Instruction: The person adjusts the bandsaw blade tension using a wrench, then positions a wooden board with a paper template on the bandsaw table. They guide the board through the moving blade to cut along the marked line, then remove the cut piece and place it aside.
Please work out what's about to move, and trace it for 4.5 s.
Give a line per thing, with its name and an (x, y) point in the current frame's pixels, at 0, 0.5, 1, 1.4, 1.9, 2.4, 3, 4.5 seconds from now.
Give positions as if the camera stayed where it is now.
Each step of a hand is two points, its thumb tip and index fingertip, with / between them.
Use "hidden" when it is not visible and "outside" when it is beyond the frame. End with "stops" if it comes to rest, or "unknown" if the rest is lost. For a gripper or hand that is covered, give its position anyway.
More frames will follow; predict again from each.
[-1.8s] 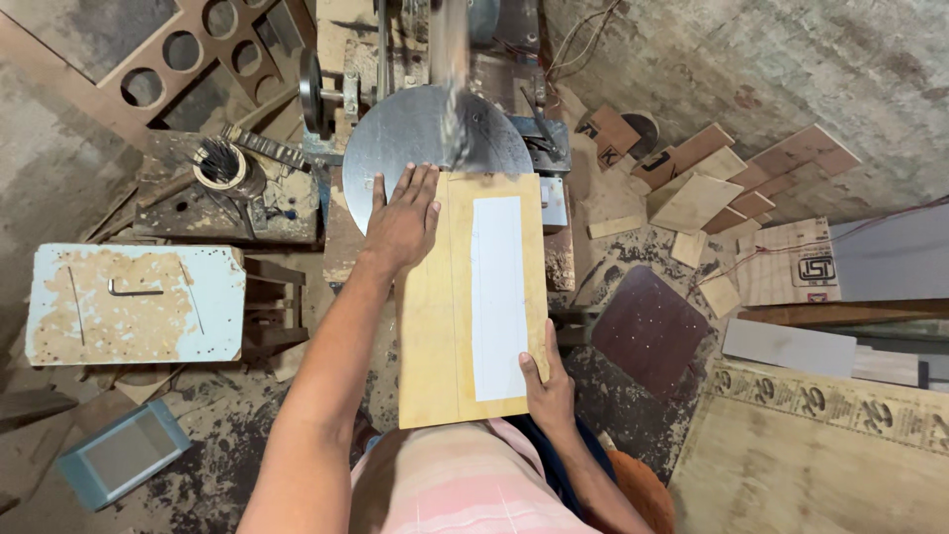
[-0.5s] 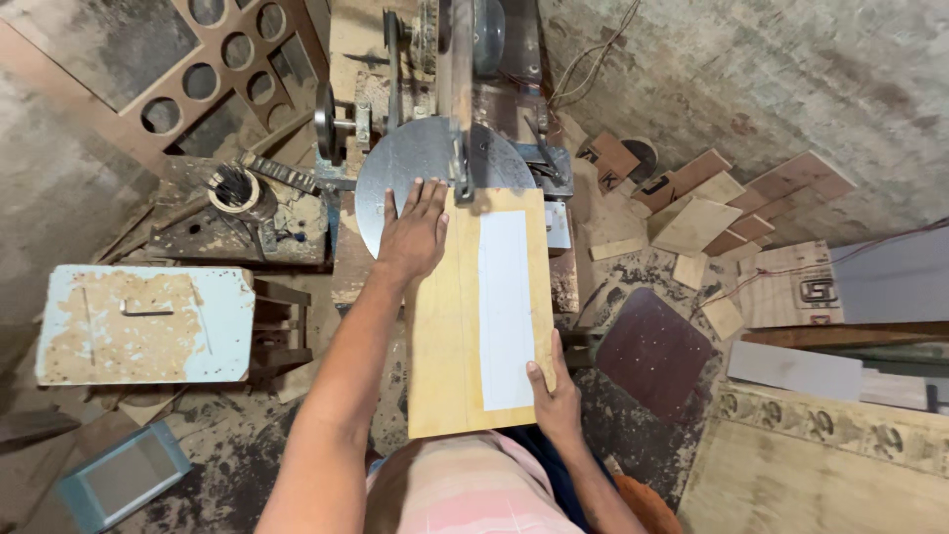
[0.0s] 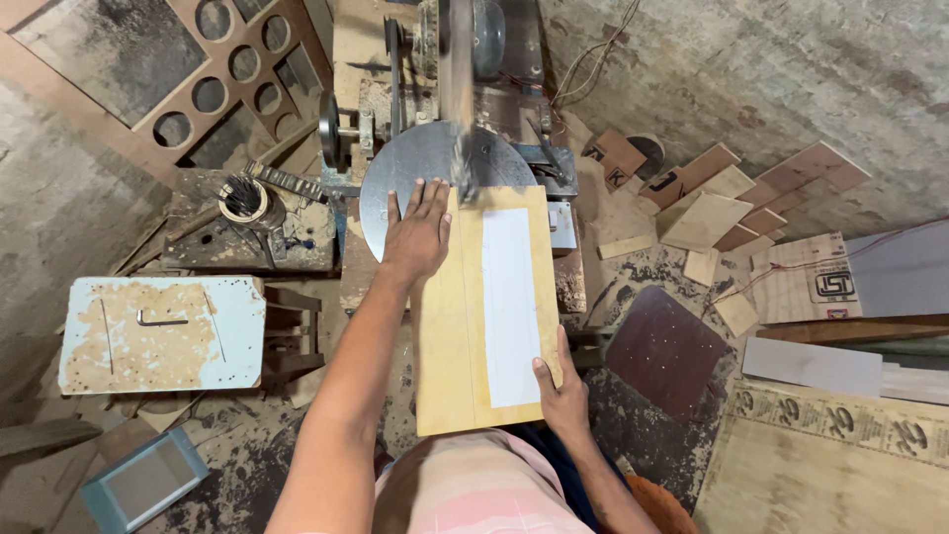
wooden board with white paper strip: (488, 307) (488, 304) (488, 298) (488, 294) (486, 289) (485, 285) (485, 281) (478, 267)
left hand: (445, 216)/(442, 182) (445, 212)/(443, 178) (447, 207)/(444, 173) (445, 202)/(442, 169) (444, 198)/(440, 165) (446, 192)/(443, 160) (445, 188)/(442, 156) (441, 178)/(438, 146)
right hand: (536, 361)/(562, 328) (537, 354)/(565, 322) (537, 350)/(564, 318) (537, 344)/(562, 314) (535, 339)/(561, 308) (534, 335)/(560, 306) (533, 332)/(559, 302) (534, 318)/(559, 287)

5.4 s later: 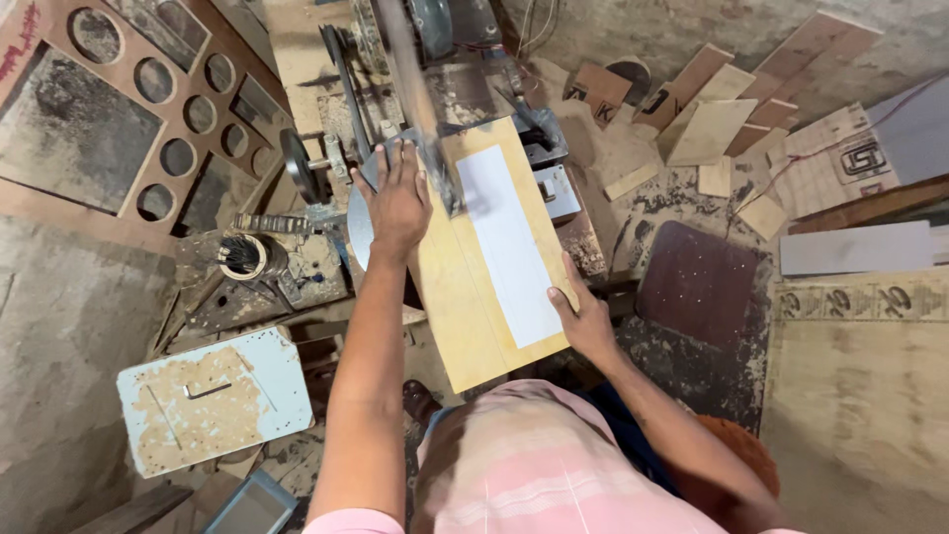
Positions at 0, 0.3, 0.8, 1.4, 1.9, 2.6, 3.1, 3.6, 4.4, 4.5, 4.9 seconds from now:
wooden board with white paper strip: (483, 252) (487, 250) (482, 248) (481, 241) (484, 239) (481, 231) (479, 227) (478, 223) (477, 216) stops
left hand: (420, 172)/(406, 144) (417, 169)/(403, 138) (414, 168)/(402, 138) (413, 159)/(403, 132) (424, 228)/(399, 195) (421, 218)/(398, 183) (419, 211)/(396, 176) (418, 205)/(395, 172) (415, 198)/(391, 164) (415, 195)/(391, 163) (412, 190)/(390, 161)
right hand: (552, 292)/(569, 254) (555, 283)/(568, 248) (541, 290)/(565, 245) (540, 285)/(562, 241) (541, 283)/(564, 240) (536, 274)/(559, 231) (534, 270)/(558, 228) (533, 266)/(556, 223) (530, 257)/(553, 214) stops

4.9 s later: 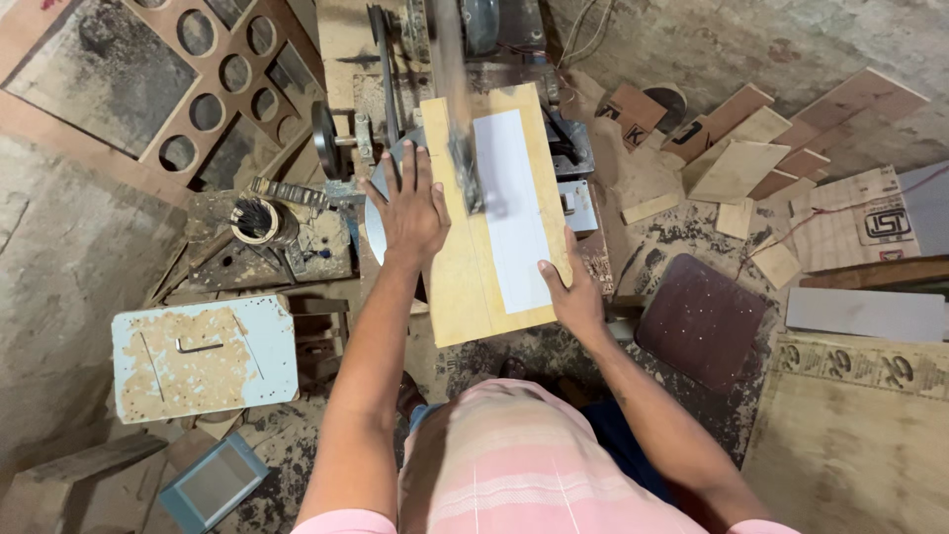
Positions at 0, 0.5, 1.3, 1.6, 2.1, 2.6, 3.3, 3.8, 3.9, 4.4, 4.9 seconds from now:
wooden board with white paper strip: (495, 214) (493, 209) (493, 204) (492, 200) (490, 196) (487, 193) (486, 188) (486, 182) (484, 181) stops
left hand: (435, 183)/(419, 151) (434, 179)/(418, 144) (431, 171)/(417, 136) (431, 168)/(416, 135) (430, 161)/(417, 129) (429, 159)/(417, 126) (426, 154)/(415, 121) (426, 148)/(415, 117) (421, 144)/(407, 112) (487, 311)/(429, 226) (486, 301)/(428, 217)
right hand: (541, 265)/(570, 226) (540, 261)/(569, 222) (551, 252)/(571, 217) (549, 248)/(570, 212) (548, 246)/(569, 210) (543, 239)/(569, 203) (521, 243)/(567, 193) (520, 236)/(568, 187) (519, 234)/(567, 187) (519, 233)/(565, 184) (516, 226)/(567, 178)

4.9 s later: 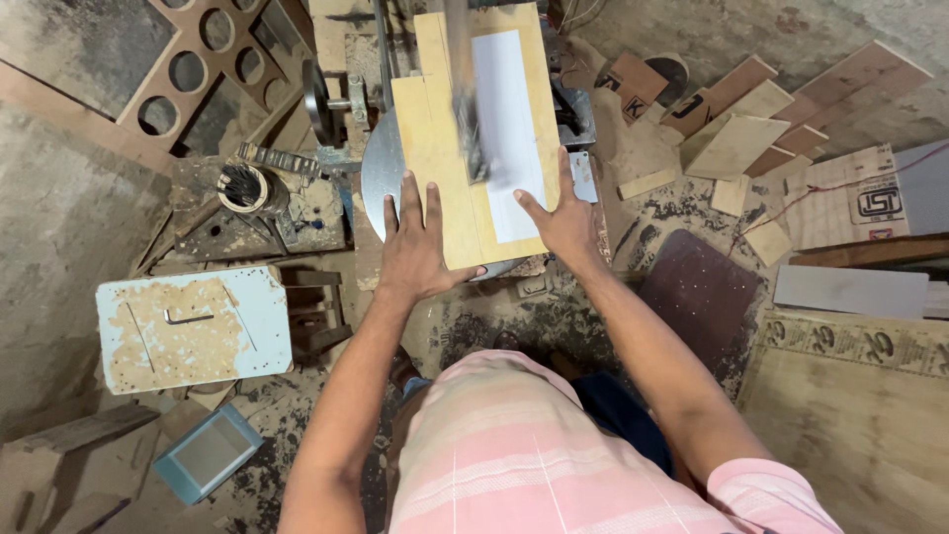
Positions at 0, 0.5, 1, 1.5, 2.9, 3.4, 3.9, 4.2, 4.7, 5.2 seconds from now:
wooden board with white paper strip: (482, 139) (484, 135) (485, 130) (485, 123) (482, 110) (481, 106) (480, 101) (479, 97) (473, 93) (472, 89)
left hand: (483, 271)/(425, 184) (483, 268)/(425, 179) (482, 262)/(425, 171) (483, 256)/(426, 165) (477, 246)/(422, 153) (478, 241)/(423, 147) (475, 236)/(425, 141) (476, 232)/(425, 137) (475, 230)/(421, 134) (472, 228)/(419, 131)
right hand: (515, 195)/(569, 145) (518, 189)/(569, 140) (515, 182)/(569, 132) (515, 175)/(568, 125) (506, 172)/(568, 116) (505, 168)/(571, 125) (504, 161)/(563, 115) (505, 157)/(569, 117) (501, 151)/(553, 135) (497, 148)/(552, 138)

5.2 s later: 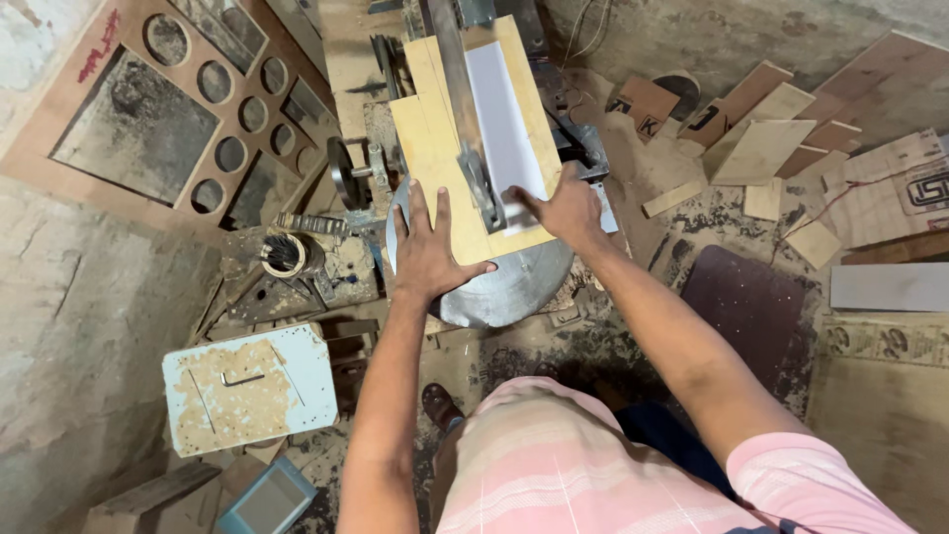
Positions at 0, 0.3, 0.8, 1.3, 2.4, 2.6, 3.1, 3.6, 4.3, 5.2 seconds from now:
wooden board with white paper strip: (482, 144) (479, 141) (478, 136) (480, 131) (477, 126) (476, 123) (503, 118) (503, 114) (715, 311) (728, 330)
narrow notched wooden offcut: hidden hidden hidden hidden hidden hidden (427, 142) (429, 143) (395, 269) (390, 363)
left hand: (496, 273)/(437, 189) (495, 272)/(437, 188) (493, 272)/(440, 182) (496, 268)/(444, 179) (483, 251)/(457, 176) (482, 247)/(456, 173) (479, 247)/(452, 178) (473, 244)/(450, 175) (424, 315)/(396, 303) (452, 414)/(436, 410)
right hand: (512, 194)/(565, 176) (510, 194)/(561, 175) (511, 189)/(564, 173) (513, 189)/(565, 172) (511, 178)/(564, 161) (508, 173)/(560, 158) (511, 173)/(565, 159) (518, 162)/(568, 144) (726, 338)/(729, 354) (544, 364)/(533, 363)

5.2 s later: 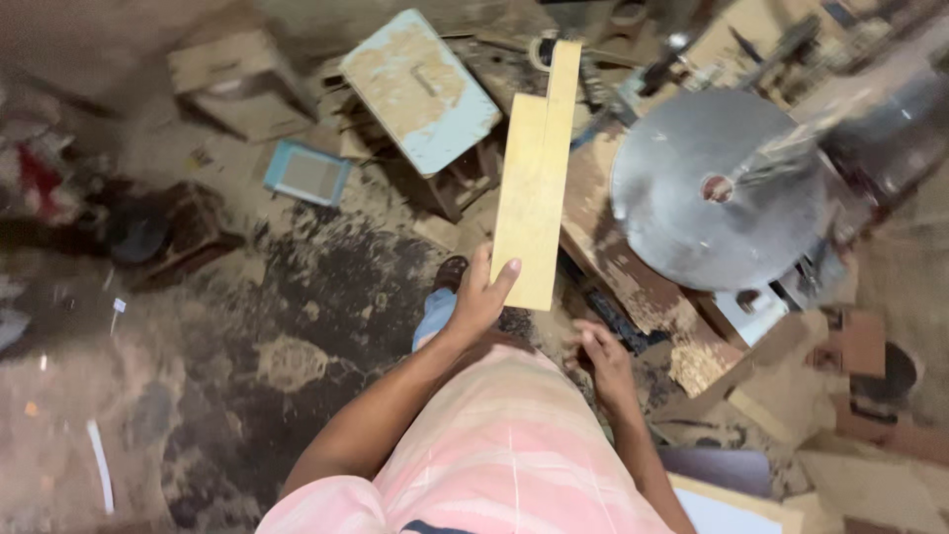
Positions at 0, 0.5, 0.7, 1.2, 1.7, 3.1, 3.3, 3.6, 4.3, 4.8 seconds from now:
narrow notched wooden offcut: (535, 185) (483, 217) (496, 246) (538, 386) (832, 477) hidden hidden hidden hidden hidden
large plywood sheet with several templates: hidden hidden hidden hidden hidden outside outside (357, 468) (457, 294) (443, 173)
left hand: (516, 264)/(507, 251) (482, 250)/(475, 261) (427, 256)/(426, 256) (321, 303)/(318, 299) (420, 235)/(414, 228) (343, 276)/(350, 273) (284, 294)/(293, 283) (330, 323)/(328, 323) (305, 155)/(359, 158) (301, 118)/(335, 106)
right hand: (590, 336)/(579, 328) (492, 259)/(487, 266) (498, 250)/(495, 261) (518, 402)/(504, 401) (791, 529)/outside outside outside outside outside (653, 447)/(638, 445)

